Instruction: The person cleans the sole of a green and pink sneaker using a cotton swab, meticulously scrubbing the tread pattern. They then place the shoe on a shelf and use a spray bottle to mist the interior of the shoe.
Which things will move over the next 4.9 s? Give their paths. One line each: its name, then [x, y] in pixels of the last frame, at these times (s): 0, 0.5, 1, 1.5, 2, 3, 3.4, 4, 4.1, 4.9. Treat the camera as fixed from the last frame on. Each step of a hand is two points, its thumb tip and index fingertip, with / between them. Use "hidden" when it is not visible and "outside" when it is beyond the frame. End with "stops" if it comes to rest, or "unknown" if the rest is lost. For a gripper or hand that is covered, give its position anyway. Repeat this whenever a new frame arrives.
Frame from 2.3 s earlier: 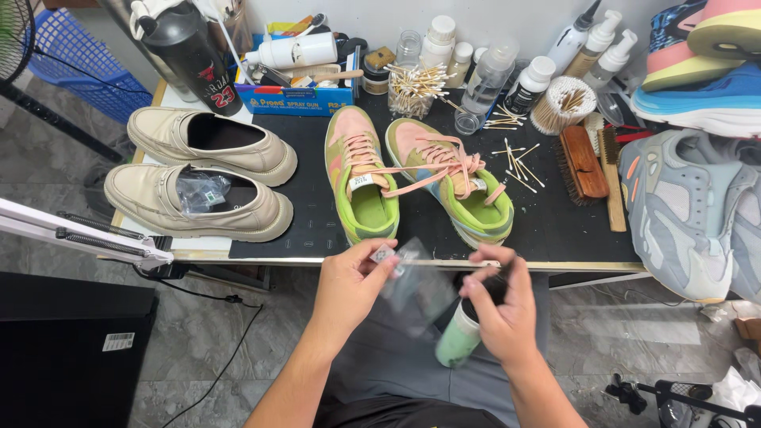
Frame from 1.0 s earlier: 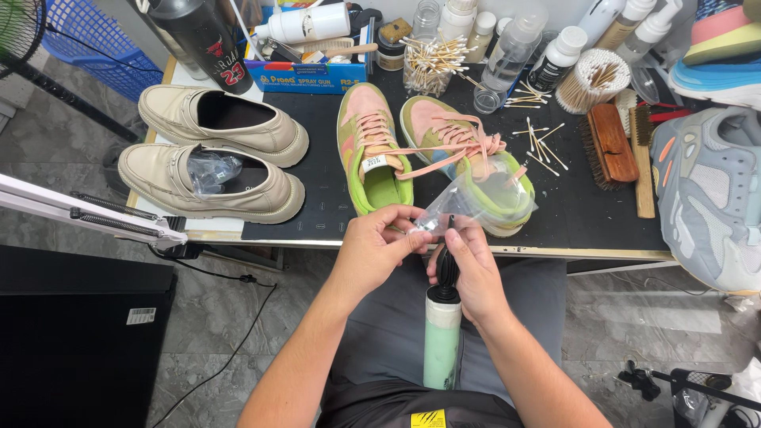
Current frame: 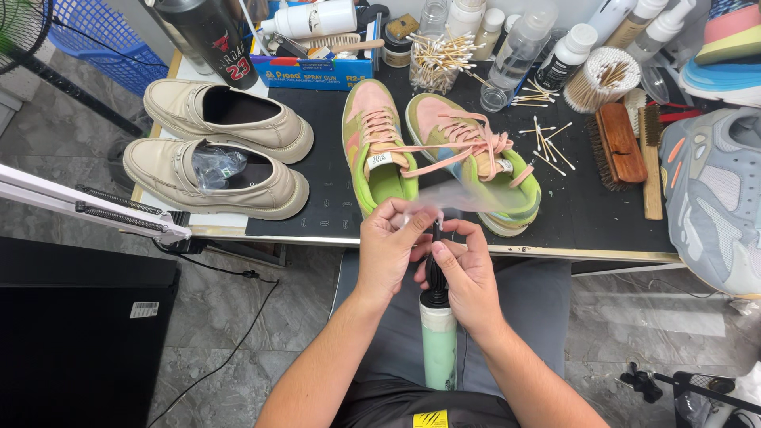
clear inflatable plastic shoe insert: [461, 197] [492, 169] [446, 182] [447, 183] [451, 189] [468, 184] [479, 197] [476, 187] [473, 187] [478, 205]
mint green hand pump: [438, 323] [438, 323] [439, 318] [444, 314] [448, 318] [450, 317] [452, 322] [455, 319] stops
left hand: [428, 214]/[422, 213] [432, 230]/[427, 218] [441, 234]/[432, 210] [433, 220]/[430, 217] [448, 233]/[435, 219] [449, 226]/[446, 223] [454, 248]/[444, 246] [457, 226]/[456, 225] [457, 228]/[456, 229] [456, 240]/[457, 235]
right hand: [439, 247]/[441, 229] [461, 226]/[449, 220] [446, 210]/[441, 208] [446, 202]/[440, 205] [461, 214]/[456, 216] [462, 220]/[457, 220] [466, 239]/[461, 237] [477, 215]/[469, 215] [472, 217]/[464, 217] [463, 234]/[444, 222]

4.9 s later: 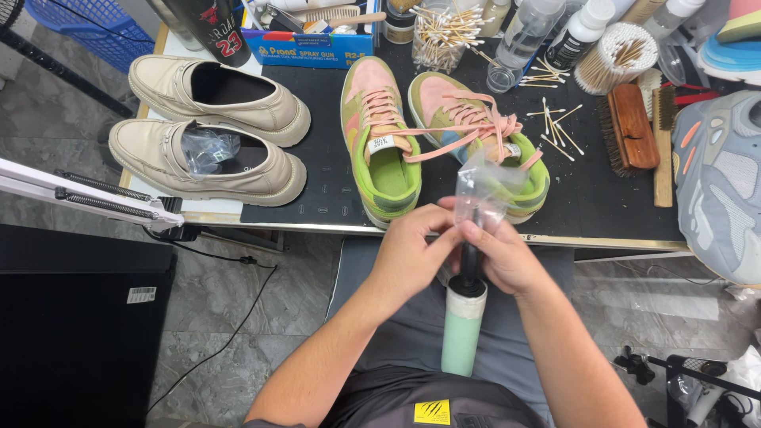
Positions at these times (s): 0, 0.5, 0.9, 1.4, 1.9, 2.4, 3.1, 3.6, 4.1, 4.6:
clear inflatable plastic shoe insert: [485, 193] [622, 200] [603, 223] [581, 232] [567, 226] [549, 225] [624, 197] [628, 196] [621, 199] [592, 212]
mint green hand pump: [465, 311] [448, 280] [433, 279] [413, 270] [409, 265] [407, 264] [383, 258] [386, 259] [387, 265] [409, 275]
left hand: [461, 230]/[462, 225] [441, 310]/[439, 272] [420, 304]/[410, 280] [406, 296]/[398, 267] [409, 295]/[402, 271] [411, 296]/[400, 268] [391, 289]/[378, 259] [397, 291]/[381, 260] [402, 297]/[384, 270] [418, 303]/[405, 276]
right hand: [468, 223]/[448, 210] [547, 195]/[530, 229] [544, 206]/[534, 250] [512, 210]/[499, 250] [490, 212]/[480, 249] [490, 208]/[479, 245] [564, 176]/[542, 219] [558, 184]/[536, 221] [538, 196]/[517, 232] [517, 216]/[498, 251]

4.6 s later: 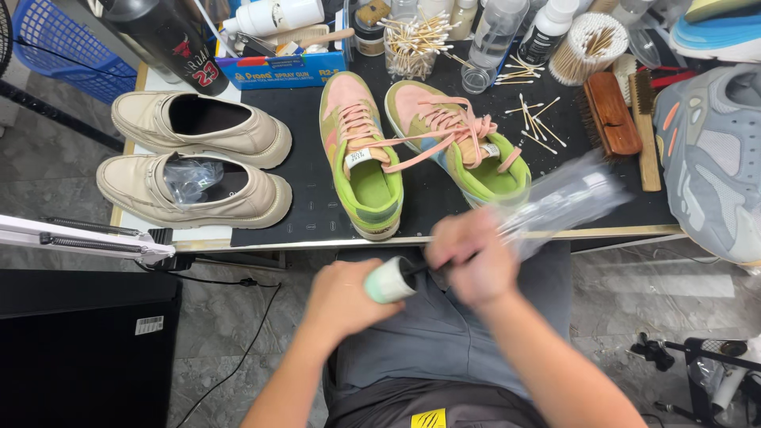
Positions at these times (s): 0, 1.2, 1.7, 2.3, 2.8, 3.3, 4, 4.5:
clear inflatable plastic shoe insert: [561, 202] [539, 166] [421, 182] [353, 185] [359, 188] [352, 177] hidden hidden
mint green hand pump: [394, 279] [372, 289] [292, 214] [272, 158] stops
green and pink sneaker: [359, 153] [359, 153] [359, 153] [340, 142] [337, 146] [339, 148] [356, 176] [385, 185]
left hand: [404, 308]/[389, 282] [406, 276]/[393, 260] [301, 155]/[260, 134] [326, 137]/[315, 116] [336, 180]/[336, 155] [338, 177]/[336, 165] [294, 184]/[280, 122] [338, 209]/[307, 133]
right hand: [489, 214]/[475, 249] [549, 173]/[518, 150] [424, 205]/[450, 155] [390, 212]/[361, 179] [382, 214]/[351, 189] [361, 180]/[364, 141] [401, 170]/[375, 154] [445, 170]/[442, 138]

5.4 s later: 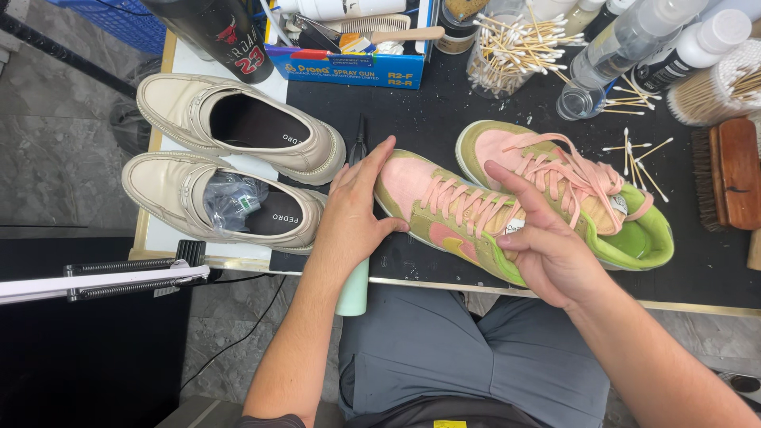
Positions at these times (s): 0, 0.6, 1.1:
left hand: [410, 232]/[392, 138] [412, 237]/[395, 144] [408, 231]/[401, 151]
right hand: [508, 240]/[490, 169] [497, 244]/[509, 151] [479, 246]/[515, 152]

